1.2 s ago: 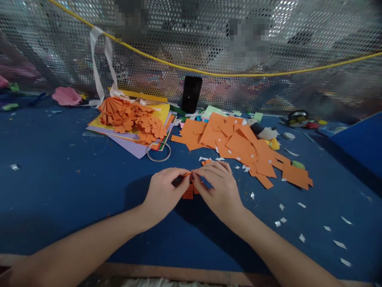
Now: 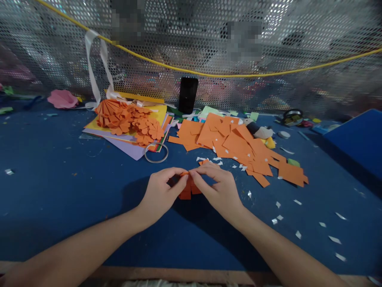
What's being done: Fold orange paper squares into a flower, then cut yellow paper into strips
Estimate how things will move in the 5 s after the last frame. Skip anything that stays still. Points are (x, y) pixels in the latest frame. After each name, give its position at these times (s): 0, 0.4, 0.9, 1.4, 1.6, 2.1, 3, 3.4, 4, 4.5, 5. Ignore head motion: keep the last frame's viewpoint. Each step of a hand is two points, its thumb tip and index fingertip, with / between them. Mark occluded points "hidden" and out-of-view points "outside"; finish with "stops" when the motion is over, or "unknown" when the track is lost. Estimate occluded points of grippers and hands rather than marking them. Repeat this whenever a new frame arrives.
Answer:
folded orange paper petal: (186, 175) (184, 173) (184, 170) (182, 169) (179, 168) (183, 171) (186, 174) (188, 177) stops
folded orange paper petal: (204, 163) (204, 164) (205, 164) (205, 165) (207, 163) (202, 167) (198, 176) stops
left hand: (185, 176)/(189, 178) (186, 170)/(187, 169) (182, 171)/(187, 170) (181, 167)/(186, 165) (180, 166)/(180, 164) (183, 167)/(183, 171) (186, 169)/(186, 173) (189, 172)/(188, 177) stops
right hand: (194, 172)/(190, 178) (200, 168)/(193, 155) (199, 180)/(190, 155) (203, 163)/(209, 166) (203, 163)/(206, 165) (201, 165)/(200, 173) (198, 173)/(204, 180) (197, 174)/(203, 182) (197, 174)/(201, 182) stops

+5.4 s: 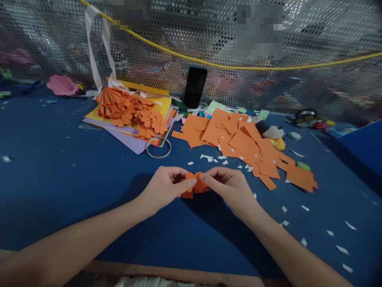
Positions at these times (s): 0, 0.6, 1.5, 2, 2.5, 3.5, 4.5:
thin tape roll: (159, 147) (159, 147) (159, 148) (183, 165) (189, 170) (167, 155) (167, 155)
folded orange paper petal: (190, 180) (190, 181) (193, 180) (193, 179) (192, 178) (190, 180) (189, 171)
folded orange paper petal: (187, 194) (187, 194) (187, 194) (187, 194) (187, 194) (187, 202) (188, 206)
left hand: (197, 180)/(195, 183) (196, 182)/(196, 186) (166, 156)/(166, 154) (190, 179)/(194, 179) (187, 183)/(190, 185) (186, 177)/(193, 168) (195, 172)/(192, 175)
right hand: (199, 176)/(202, 183) (197, 181)/(195, 183) (199, 177)/(196, 163) (201, 175)/(194, 169) (203, 182)/(192, 186) (201, 177)/(203, 162) (205, 172)/(205, 172)

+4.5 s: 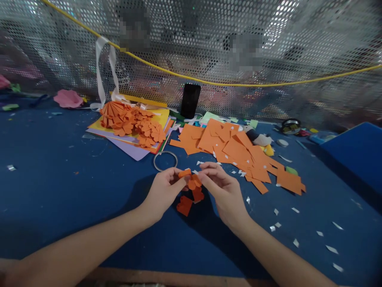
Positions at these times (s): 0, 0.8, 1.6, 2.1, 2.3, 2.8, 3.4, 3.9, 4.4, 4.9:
folded orange paper petal: (186, 175) (188, 180) (188, 181) (184, 180) (184, 181) (190, 181) (189, 184) stops
folded orange paper petal: (194, 183) (196, 186) (196, 187) (193, 186) (193, 187) (197, 189) (194, 191) (195, 191) stops
left hand: (190, 176)/(188, 179) (194, 179)/(195, 182) (194, 180)/(197, 183) (187, 176)/(188, 181) (186, 179)/(187, 183) (192, 181)/(194, 182) (190, 183)/(191, 186) (188, 185)/(189, 189) (190, 186)/(191, 192) (190, 183)/(192, 186)
right hand: (199, 175)/(199, 175) (197, 175)/(197, 178) (197, 176)/(196, 180) (193, 179)/(188, 179) (198, 180)/(190, 179) (200, 177)/(199, 181) (197, 181)/(190, 183) (195, 182)/(190, 187) (196, 185)/(192, 190) (203, 177)/(200, 181)

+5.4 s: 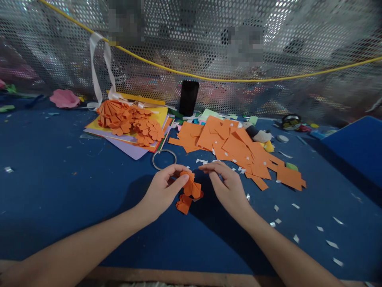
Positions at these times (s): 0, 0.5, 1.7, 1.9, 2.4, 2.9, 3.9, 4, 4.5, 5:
folded orange paper petal: (187, 179) (187, 178) (176, 168) (177, 166) (179, 164) (182, 171) (183, 173) stops
folded orange paper petal: (194, 190) (193, 188) (182, 176) (184, 173) (183, 175) (186, 181) (186, 183) (186, 183) stops
folded orange paper petal: (198, 196) (198, 196) (196, 191) (199, 193) (199, 167) (200, 168) (203, 164) (203, 164) (198, 175) (197, 177)
left hand: (188, 174)/(190, 174) (186, 175)/(190, 172) (177, 163)/(173, 155) (180, 166)/(174, 154) (182, 167)/(180, 163) (183, 167)/(182, 174) (182, 168)/(184, 174) (182, 168)/(184, 174) stops
right hand: (211, 171)/(200, 171) (206, 181)/(191, 182) (196, 196)/(197, 190) (196, 190)/(195, 187) (204, 173)/(202, 168) (201, 172)/(202, 161) (204, 168)/(203, 168) (204, 167)/(204, 167) (201, 169)/(203, 177) (199, 173)/(202, 182)

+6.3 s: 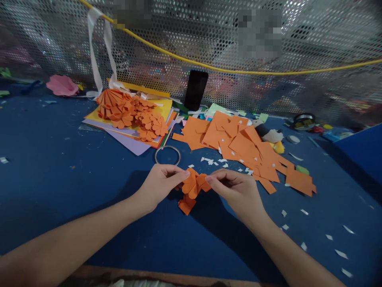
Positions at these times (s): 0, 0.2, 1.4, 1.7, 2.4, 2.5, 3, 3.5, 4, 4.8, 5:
folded orange paper petal: (192, 191) (193, 193) (194, 194) (194, 194) (193, 194) (192, 195) (191, 197) (191, 197) (191, 187) (201, 185) (198, 190)
folded orange paper petal: (204, 183) (203, 183) (205, 181) (204, 181) (203, 182) (202, 183) (200, 185) (201, 183) (199, 174) (205, 172) (202, 181)
left hand: (192, 172)/(189, 183) (193, 174)/(190, 185) (194, 177)/(191, 188) (194, 176)/(192, 187) (196, 178)/(193, 184) (196, 180)/(193, 185) (195, 182)/(192, 188) (193, 181)/(191, 185) (191, 173)/(187, 179) (182, 165)/(185, 162) (187, 170)/(190, 168)
right hand: (206, 178)/(208, 185) (206, 177)/(207, 185) (206, 174)/(206, 182) (205, 175)/(206, 181) (204, 175)/(203, 183) (203, 176)/(203, 184) (201, 178)/(201, 186) (193, 189)/(197, 194) (195, 186)/(197, 192) (212, 175)/(211, 183) (208, 181)/(206, 188)

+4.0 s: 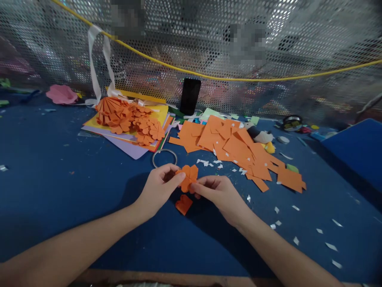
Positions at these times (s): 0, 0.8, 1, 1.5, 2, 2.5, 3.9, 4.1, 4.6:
thin tape roll: (165, 159) (165, 159) (165, 159) (165, 159) (165, 159) (166, 160) (183, 175) (168, 160) (171, 161)
folded orange paper petal: (184, 175) (189, 174) (186, 180) (186, 181) (184, 182) (192, 192) hidden (191, 193) (195, 195)
folded orange paper petal: (186, 187) (195, 184) (192, 188) (192, 189) (190, 190) (198, 202) (195, 203) (195, 203) (200, 207)
folded orange paper petal: (193, 174) (198, 171) (196, 181) (196, 181) (193, 182) (204, 194) hidden hidden (205, 196)
left hand: (185, 174)/(183, 179) (177, 166)/(180, 163) (181, 171)/(184, 169) (183, 174)/(185, 173) (182, 173)/(183, 176) (169, 169)/(171, 172) (183, 187)/(185, 192) (174, 170)/(175, 174) (198, 209)/(196, 188)
right hand: (190, 185)/(192, 191) (205, 174)/(204, 182) (201, 180)/(200, 187) (201, 180)/(199, 186) (200, 180)/(198, 187) (202, 179)/(201, 184) (199, 187)/(188, 189) (202, 191)/(192, 194) (217, 168)/(214, 162)

